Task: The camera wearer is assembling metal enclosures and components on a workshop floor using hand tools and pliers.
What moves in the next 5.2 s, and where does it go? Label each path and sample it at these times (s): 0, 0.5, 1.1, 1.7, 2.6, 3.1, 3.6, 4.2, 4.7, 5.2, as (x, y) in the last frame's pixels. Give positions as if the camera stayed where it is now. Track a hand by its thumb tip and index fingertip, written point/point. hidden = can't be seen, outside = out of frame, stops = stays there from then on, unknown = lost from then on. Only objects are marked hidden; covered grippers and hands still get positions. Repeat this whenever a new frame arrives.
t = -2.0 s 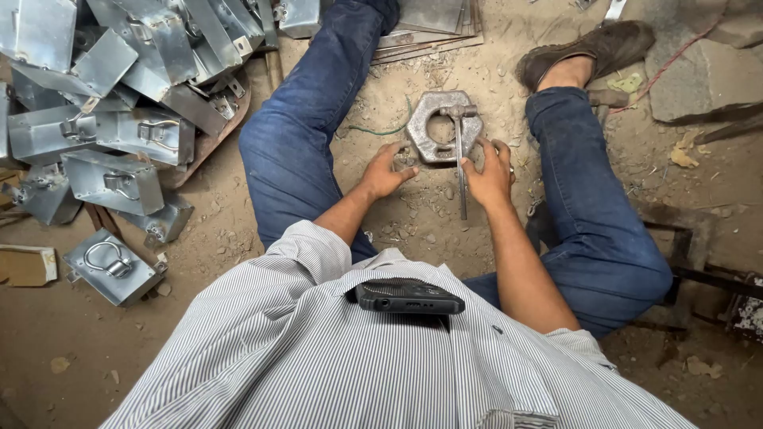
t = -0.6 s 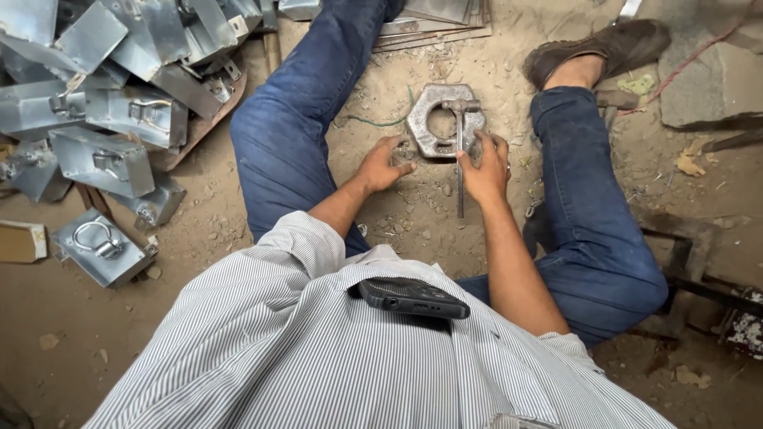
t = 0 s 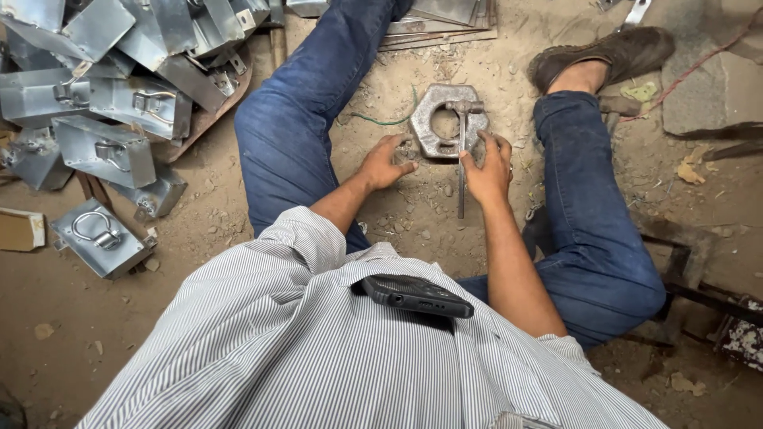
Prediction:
small metal-handled hammer: (461, 143) (467, 146) (466, 140) (468, 139) (460, 155) (469, 156) (465, 155) (456, 152) (467, 142) (467, 142)
left hand: (416, 166)/(409, 135) (425, 163)/(425, 118) (432, 167)/(429, 163) (445, 139)/(444, 131) (242, 157)/(221, 134) (283, 144)/(267, 113) (272, 160)/(276, 116) (304, 118)/(318, 99) (228, 74)/(277, 108) (247, 74)/(289, 120)
right hand: (462, 155)/(481, 131) (455, 162)/(471, 134) (455, 171)/(471, 141) (450, 181)/(477, 143) (468, 175)/(475, 169) (475, 175)/(480, 172) (467, 172)/(478, 170) (471, 167)/(469, 160) (530, 132)/(525, 112) (636, 231)/(643, 226)

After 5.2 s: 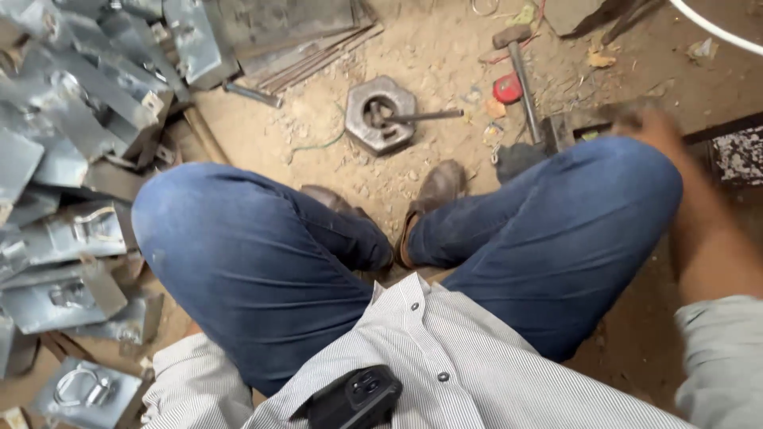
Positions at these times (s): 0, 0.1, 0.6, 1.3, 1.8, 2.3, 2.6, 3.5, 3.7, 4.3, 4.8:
small metal-handled hammer: (410, 117) (410, 117) (410, 117) (391, 110) (405, 129) (314, 124) (238, 162) hidden hidden hidden hidden
long pliers with wrapped handles: hidden hidden hidden (603, 98) (453, 20) (438, 75) (433, 79) (388, 15) (387, 17) (408, 37) (421, 58)
sheet-metal box with ring: (57, 110) (57, 110) (57, 110) (57, 110) (57, 110) (57, 110) (57, 110) (57, 110) (52, 93) (111, 42) (385, 108)
left hand: (157, 158)/(223, 182) (152, 153)/(219, 179) (355, 105)/(353, 102) (420, 93)/(411, 107) (429, 161)/(427, 164) (382, 98)/(362, 118) (268, 128)/(265, 151) (79, 82)/(28, 109) (68, 84)/(53, 102) (177, 64)/(174, 72) (405, 145)/(403, 140)
right hand: (613, 121)/(617, 114) (621, 152)/(623, 144) (655, 172)/(653, 164) (634, 95)/(631, 87) (492, 62)/(493, 45) (458, 82)/(462, 76) (460, 84)/(468, 72) (436, 76)/(429, 79) (436, 82)/(423, 91) (444, 62)/(445, 70) (456, 65)/(454, 74)

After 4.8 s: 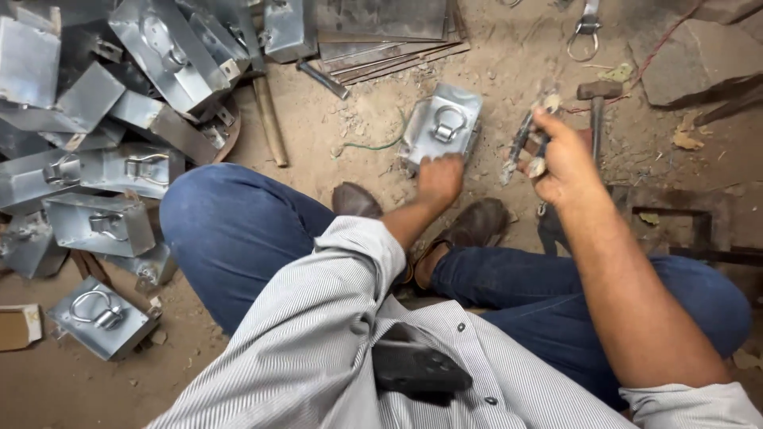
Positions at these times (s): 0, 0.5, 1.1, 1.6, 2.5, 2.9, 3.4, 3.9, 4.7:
long pliers with wrapped handles: (533, 131) (505, 138) (520, 136) (524, 136) (521, 217) stops
sheet-metal box with ring: (444, 126) (452, 133) (445, 149) (440, 138) (498, 104) (557, 115) (581, 26) (600, 51) (600, 51)
sheet-metal box with ring: (170, 50) (170, 50) (170, 50) (170, 50) (170, 50) (170, 50) (170, 50) (179, 45) (397, 104)
left hand: (451, 166)/(451, 160) (451, 128)/(453, 125) (436, 128)/(442, 122) (442, 170)/(439, 163) (468, 117)/(460, 119) (279, 57)/(258, 39) (226, 80)/(174, 59) (211, 64)/(197, 67) (388, 77)/(389, 80)
right hand: (536, 109)/(531, 117) (498, 139)/(495, 145) (506, 128)/(503, 135) (513, 125)/(509, 131) (516, 121)/(519, 118) (573, 111)/(568, 111) (595, 63)/(604, 60) (562, 79)/(564, 76) (511, 119)/(513, 114)

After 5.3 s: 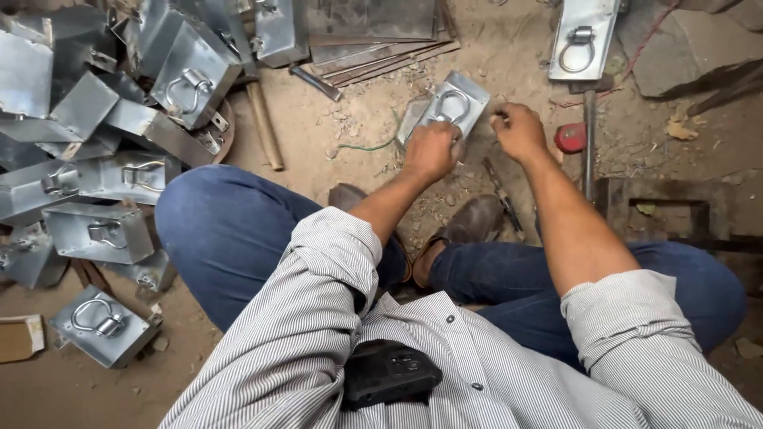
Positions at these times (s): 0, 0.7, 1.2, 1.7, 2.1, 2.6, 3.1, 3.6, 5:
long pliers with wrapped handles: (503, 198) (503, 198) (503, 198) (504, 203) (497, 206) (519, 144) (458, 172) (447, 166) (423, 164)
sheet-metal box with ring: (453, 111) (437, 125) (436, 125) (440, 140) (430, 156) (427, 140) (420, 142) stops
left hand: (455, 147)/(454, 141) (440, 166)/(424, 159) (441, 165)/(421, 160) (438, 100)/(446, 94) (432, 100)/(435, 94) (403, 123)/(401, 97) (398, 131)/(404, 105) (401, 129)/(415, 105) (407, 131)/(418, 108)
right hand: (491, 120)/(493, 112) (438, 117)/(449, 85) (443, 116)/(450, 88) (502, 196)/(517, 192) (510, 218)/(520, 213) (536, 141)/(540, 143) (480, 157)/(470, 149) (502, 168)/(501, 168) (476, 165)/(482, 160)

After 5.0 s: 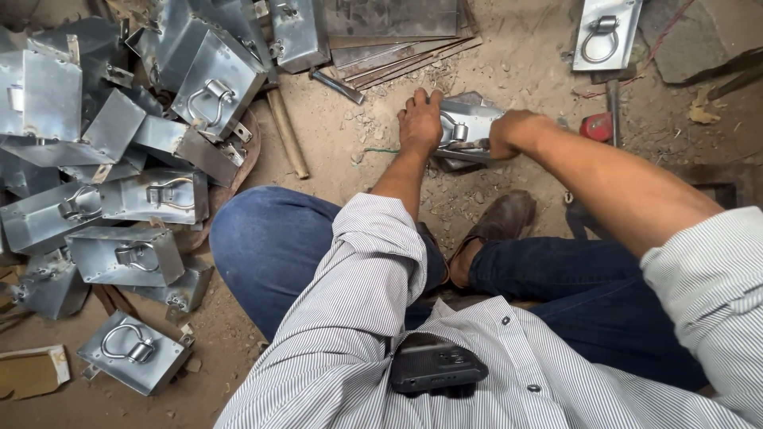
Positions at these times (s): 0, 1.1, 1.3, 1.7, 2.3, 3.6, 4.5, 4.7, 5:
long pliers with wrapped handles: (479, 145) (477, 147) (478, 147) (484, 146) (492, 149) (487, 140) (498, 140) (493, 136) (477, 136)
right hand: (503, 150)/(507, 144) (503, 156)/(501, 146) (502, 160)/(505, 145) (501, 157)/(514, 150) (512, 159)/(518, 147) (503, 144)/(511, 128) (518, 142)/(519, 136) (517, 141)/(519, 134) (493, 137)/(499, 124)

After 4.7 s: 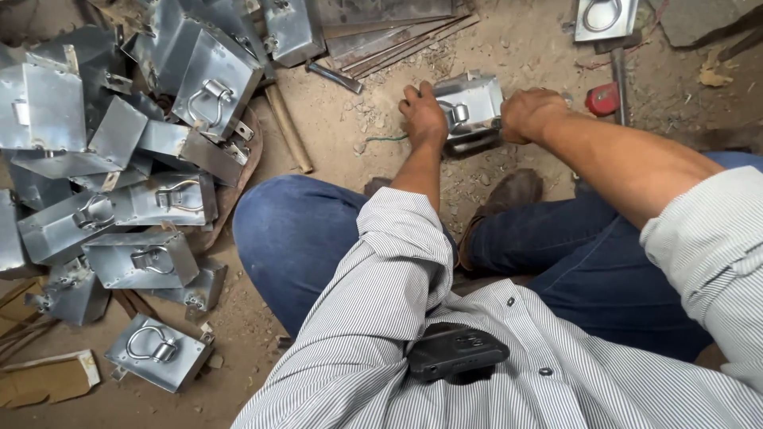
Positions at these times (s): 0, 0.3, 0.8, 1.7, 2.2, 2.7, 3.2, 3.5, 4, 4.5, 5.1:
long pliers with wrapped handles: (494, 123) (478, 123) (500, 120) (495, 124) (499, 119) (504, 120) (489, 128) (500, 126) (506, 126) (521, 120) (507, 122)
left hand: (430, 106)/(428, 86) (431, 106)/(425, 89) (427, 109)/(425, 87) (432, 115)/(429, 88) (434, 108)/(428, 87) (431, 107)/(429, 85) (433, 113)/(431, 85) (427, 114)/(433, 80) (443, 120)/(428, 113) (468, 138)/(431, 110) (472, 136)/(438, 120)
right hand: (519, 125)/(520, 118) (494, 123)/(499, 109) (526, 121)/(520, 117) (515, 125)/(516, 109) (521, 123)/(523, 113) (530, 126)/(524, 115) (517, 137)/(516, 125) (533, 129)/(530, 117) (535, 138)/(527, 134) (550, 130)/(549, 123) (540, 127)/(529, 116)

